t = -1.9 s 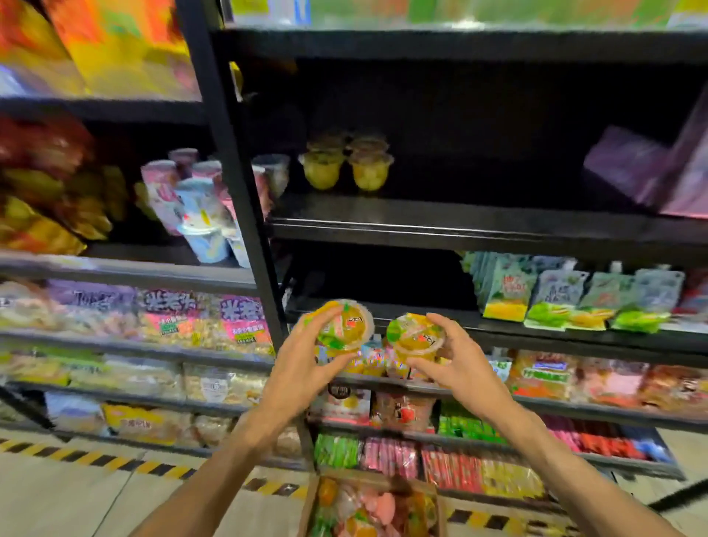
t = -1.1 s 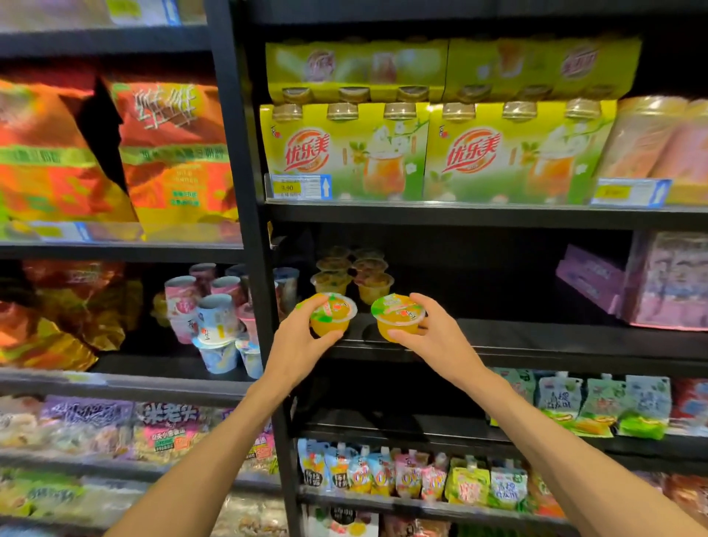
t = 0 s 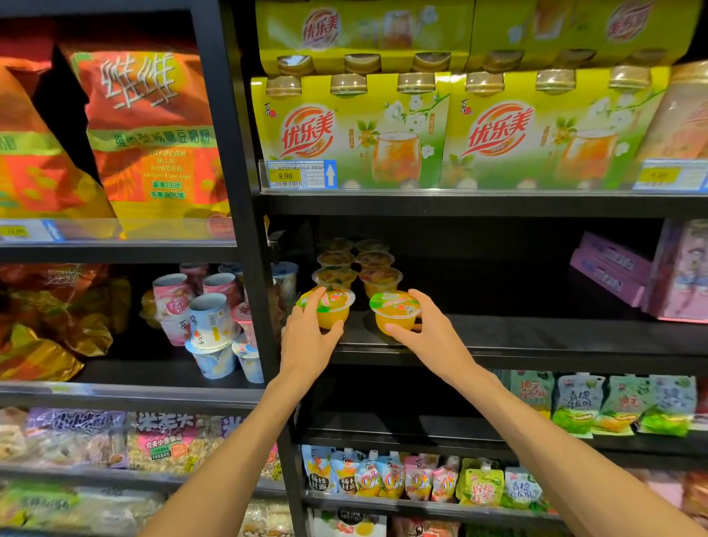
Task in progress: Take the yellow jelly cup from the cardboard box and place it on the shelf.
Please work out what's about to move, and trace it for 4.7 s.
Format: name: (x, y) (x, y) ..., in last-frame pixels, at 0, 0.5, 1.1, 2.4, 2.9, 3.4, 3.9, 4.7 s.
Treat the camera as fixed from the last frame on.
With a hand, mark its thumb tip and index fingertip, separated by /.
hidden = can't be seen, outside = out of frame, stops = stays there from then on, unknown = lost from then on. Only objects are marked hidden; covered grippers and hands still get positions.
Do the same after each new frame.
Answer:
yellow jelly cup: (395, 312) (388, 308) (379, 305) stops
left hand: (339, 322)/(322, 287) (339, 322)/(323, 289) (339, 323)/(312, 279) outside/(381, 516) outside outside outside outside
right hand: (387, 326)/(411, 288) (376, 317)/(403, 284) (362, 316)/(398, 286) outside/(439, 497) outside outside outside outside

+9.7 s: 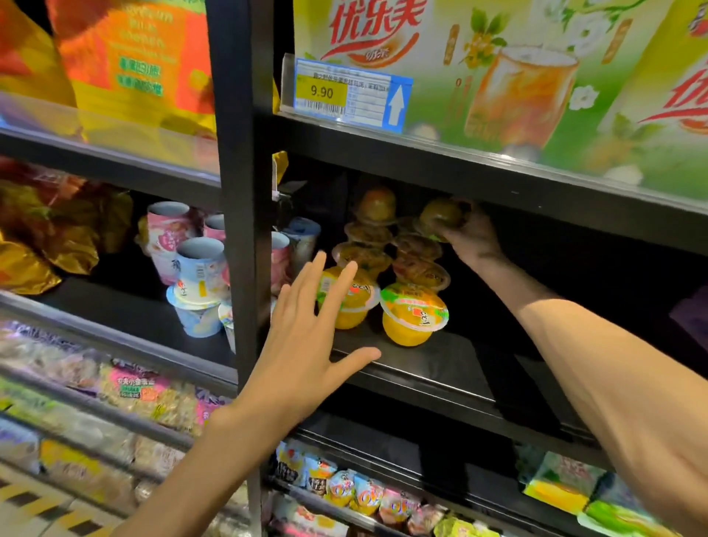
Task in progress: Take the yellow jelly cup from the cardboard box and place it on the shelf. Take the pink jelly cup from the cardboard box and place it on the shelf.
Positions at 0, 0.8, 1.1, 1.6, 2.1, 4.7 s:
greenish-yellow jelly cup: (440, 218) (422, 213) stops
left hand: (379, 348)/(353, 263) (375, 358)/(349, 278) (373, 361)/(352, 286) (368, 425)/(348, 342) outside outside
right hand: (424, 226)/(446, 209) (409, 223)/(428, 206) (422, 257)/(451, 218) (453, 432)/(494, 347) outside outside

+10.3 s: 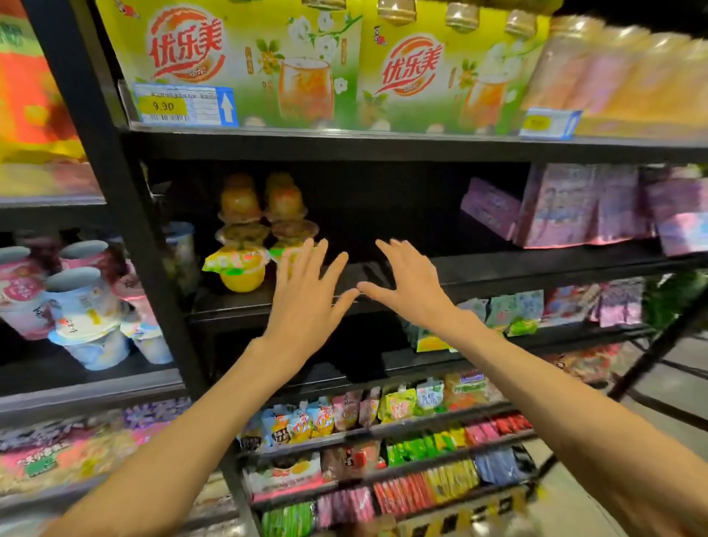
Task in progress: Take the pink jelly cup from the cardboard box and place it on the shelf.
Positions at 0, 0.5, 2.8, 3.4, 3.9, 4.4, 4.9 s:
left hand: (353, 288)/(338, 254) (388, 418)/(371, 381) outside outside outside outside outside
right hand: (360, 282)/(381, 241) (411, 422)/(415, 361) outside outside outside outside outside/(373, 526)

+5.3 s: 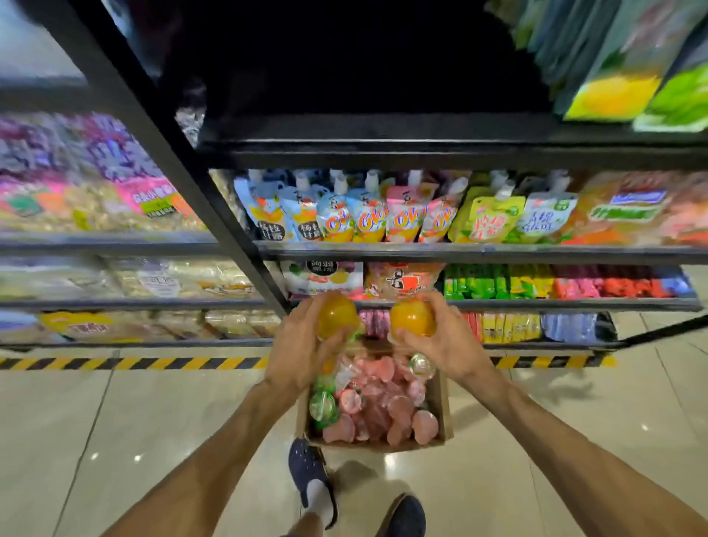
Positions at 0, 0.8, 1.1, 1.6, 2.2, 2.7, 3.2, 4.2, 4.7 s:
yellow jelly cup: (336, 317) hidden hidden hidden outside outside hidden hidden hidden
orange-yellow jelly cup: (412, 319) outside hidden hidden outside outside hidden hidden hidden

